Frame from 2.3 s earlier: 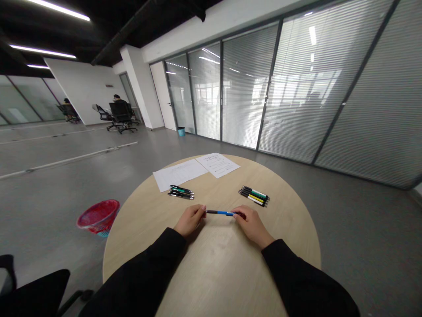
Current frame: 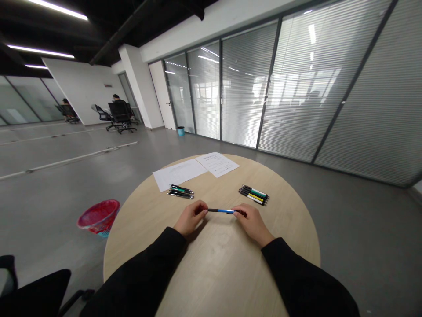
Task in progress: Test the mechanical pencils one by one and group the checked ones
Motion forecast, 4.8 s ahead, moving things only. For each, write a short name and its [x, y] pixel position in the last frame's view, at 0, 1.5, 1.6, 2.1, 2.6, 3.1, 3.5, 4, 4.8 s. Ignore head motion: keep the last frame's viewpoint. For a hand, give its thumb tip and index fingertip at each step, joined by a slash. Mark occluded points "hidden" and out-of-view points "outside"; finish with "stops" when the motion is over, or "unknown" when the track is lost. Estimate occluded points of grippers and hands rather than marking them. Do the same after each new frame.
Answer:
right hand: [235, 213]/[231, 213] [240, 207]/[238, 206] [239, 207]/[237, 206] [239, 207]/[238, 207] [240, 206]/[238, 207] [240, 206]/[238, 208] [240, 206]/[238, 208] [239, 206]/[239, 209] [240, 206]/[240, 212]

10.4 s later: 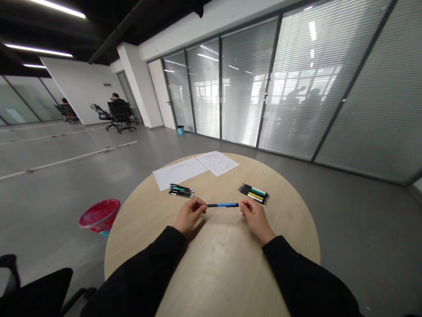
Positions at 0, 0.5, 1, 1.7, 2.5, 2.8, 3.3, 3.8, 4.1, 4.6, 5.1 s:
blue mechanical pencil with black grip: [223, 205] [223, 205] [223, 206] [223, 206] [223, 206] [222, 206] [222, 208] [220, 212] [222, 212] [247, 201] [252, 199]
right hand: [240, 204]/[241, 210] [240, 203]/[242, 211] [241, 203]/[243, 211] [240, 203]/[242, 212] [240, 203]/[241, 212] [240, 203]/[240, 212] [238, 206]/[237, 210] [233, 219]/[233, 218] [237, 217]/[236, 219] [258, 207]/[256, 207] [264, 205]/[262, 207]

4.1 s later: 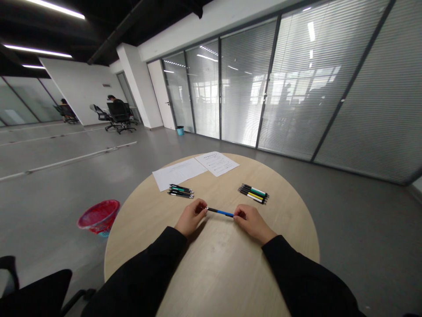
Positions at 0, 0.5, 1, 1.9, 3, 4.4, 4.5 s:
blue mechanical pencil with black grip: [222, 212] [246, 201] [252, 199] stops
left hand: [208, 210]/[207, 209] [209, 212]/[207, 211] [210, 212]/[208, 212] [209, 213]/[208, 213] [209, 213]/[208, 212] [186, 200]/[191, 197] [187, 200]/[190, 199]
right hand: [236, 218]/[236, 219] [258, 207]/[256, 207] [263, 205]/[262, 207] [262, 203]/[263, 205] [264, 204]/[262, 203] [254, 206]/[251, 207] [252, 208]/[249, 209]

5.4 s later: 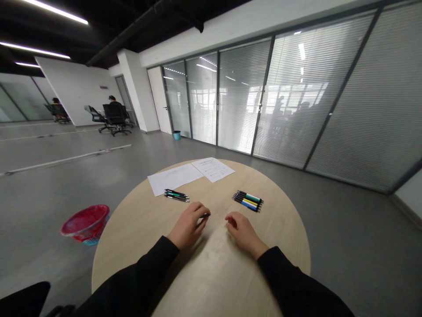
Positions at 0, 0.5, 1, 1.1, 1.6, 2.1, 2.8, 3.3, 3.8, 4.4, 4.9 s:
black mechanical pencil: [197, 220] [208, 211] [212, 212] stops
left hand: [207, 217]/[211, 219] [200, 209]/[198, 208] [200, 212]/[198, 213] stops
right hand: [230, 225]/[225, 222] [223, 217]/[219, 213] [227, 209]/[228, 212] [227, 210]/[228, 213] [229, 211]/[231, 210] [231, 211]/[231, 208] [231, 212]/[229, 211] stops

